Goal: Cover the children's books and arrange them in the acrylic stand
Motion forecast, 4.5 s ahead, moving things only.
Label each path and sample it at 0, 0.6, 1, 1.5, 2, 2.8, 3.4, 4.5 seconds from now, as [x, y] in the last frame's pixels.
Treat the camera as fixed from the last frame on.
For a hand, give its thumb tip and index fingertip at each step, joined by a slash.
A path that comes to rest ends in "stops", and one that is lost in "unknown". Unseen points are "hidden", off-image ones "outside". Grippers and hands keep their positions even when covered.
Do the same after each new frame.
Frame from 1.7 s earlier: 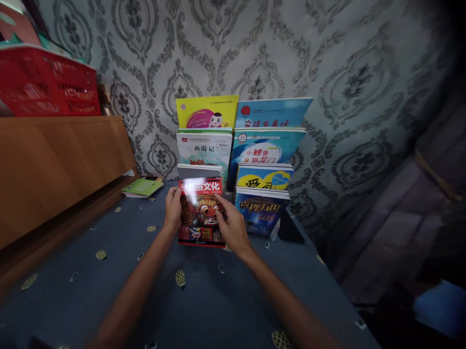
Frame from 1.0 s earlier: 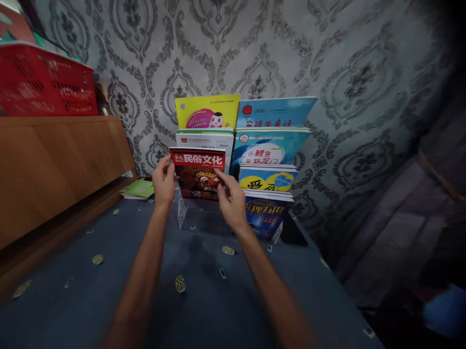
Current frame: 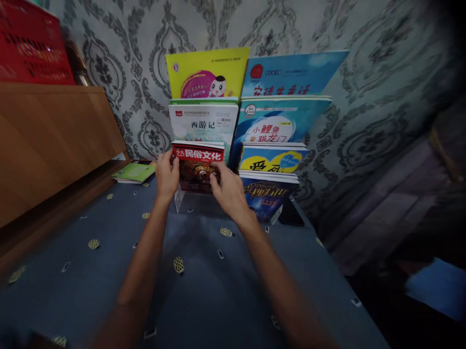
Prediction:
right hand: [212, 175]/[207, 164] [215, 173]/[220, 156] [217, 174]/[217, 155] [217, 175]/[216, 156] [215, 176]/[216, 157] [214, 175]/[216, 158] [210, 175]/[222, 155] [209, 175]/[220, 153]

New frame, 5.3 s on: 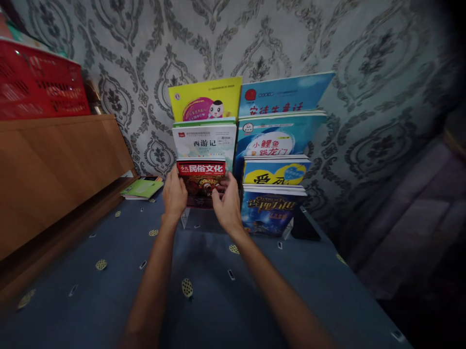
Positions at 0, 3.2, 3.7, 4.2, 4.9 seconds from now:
green book with guitar-playing boy cover: [142, 188] [152, 231] [158, 243] [198, 280] [225, 283]
left hand: [181, 179]/[180, 163] [142, 218]/[140, 216] [147, 230]/[145, 225] [178, 260]/[171, 261] [187, 261]/[194, 250]

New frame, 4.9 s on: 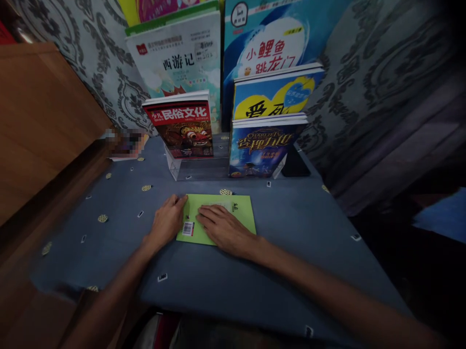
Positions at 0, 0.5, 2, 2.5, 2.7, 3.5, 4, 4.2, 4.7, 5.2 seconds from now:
left hand: [180, 207]/[187, 198] [176, 200]/[187, 196] [177, 203]/[188, 197] [188, 203]/[188, 197] [192, 206]/[194, 200] [202, 205]/[209, 197] [221, 207]/[232, 196] [225, 208]/[239, 197] [223, 210]/[245, 202] [229, 235]/[255, 233]
right hand: [204, 226]/[195, 220] [183, 241]/[173, 237] [189, 209]/[189, 201] [196, 208]/[197, 199] [197, 207]/[198, 197] [235, 208]/[229, 198] [248, 205]/[239, 197] stops

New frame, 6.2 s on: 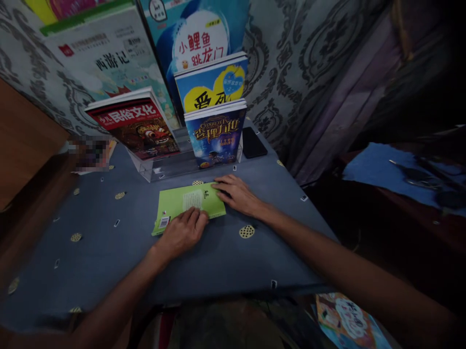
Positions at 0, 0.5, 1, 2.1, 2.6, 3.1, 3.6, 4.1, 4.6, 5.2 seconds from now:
green book with guitar-playing boy cover: [191, 207] [187, 202] [193, 205] [200, 211] stops
left hand: [203, 219]/[204, 217] [178, 188]/[173, 202] unknown
right hand: [217, 192]/[209, 187] [221, 177]/[211, 190] [210, 196]/[209, 200] [197, 209]/[188, 201] [202, 202]/[195, 196] [215, 184]/[207, 178] [215, 182]/[209, 176] [220, 183]/[208, 178] [223, 186]/[207, 179] [219, 185]/[208, 179]

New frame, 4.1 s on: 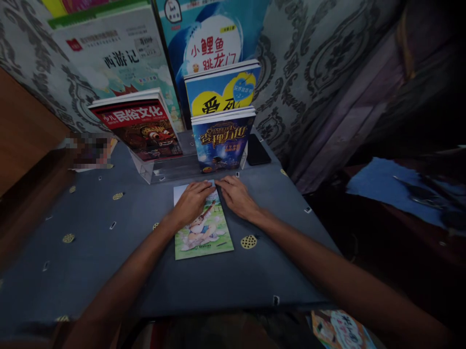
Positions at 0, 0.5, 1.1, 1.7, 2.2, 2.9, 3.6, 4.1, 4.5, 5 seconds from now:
green book with guitar-playing boy cover: [201, 218] [201, 218] [201, 218] [201, 218] [200, 208] [198, 203] [198, 205] stops
left hand: [204, 195]/[217, 190] [205, 196]/[217, 192] [212, 211]/[224, 211] [224, 253]/[228, 217] [222, 241]/[227, 208] [221, 236]/[226, 210] [219, 239]/[228, 233] [195, 252]/[210, 240] [179, 242]/[193, 236] [182, 195]/[181, 183]
right hand: [222, 189]/[209, 183] [225, 193]/[208, 184] [221, 191]/[210, 184] [222, 192]/[210, 183] [221, 191]/[210, 182] [221, 192]/[209, 182] [216, 199]/[211, 186] [216, 229]/[213, 202] [214, 230]/[209, 202] [199, 194]/[201, 181]

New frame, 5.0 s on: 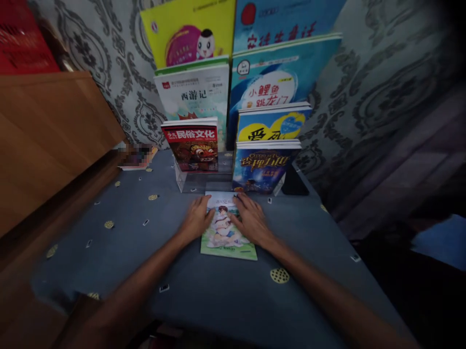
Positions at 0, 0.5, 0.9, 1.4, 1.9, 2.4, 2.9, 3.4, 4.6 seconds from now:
green book with guitar-playing boy cover: [227, 225] [226, 224] [224, 221] [216, 211] [207, 213] [193, 198] [192, 194] [189, 163] [182, 130]
left hand: [212, 209]/[211, 197] [213, 205]/[211, 201] [208, 203]/[208, 196] [201, 197]/[199, 194] [192, 190]/[191, 189] [174, 181]/[173, 179] [171, 176]/[172, 177] [168, 144]/[170, 149] [155, 124]/[160, 117]
right hand: [228, 211]/[230, 199] [230, 210]/[231, 198] [239, 203]/[240, 190] unknown

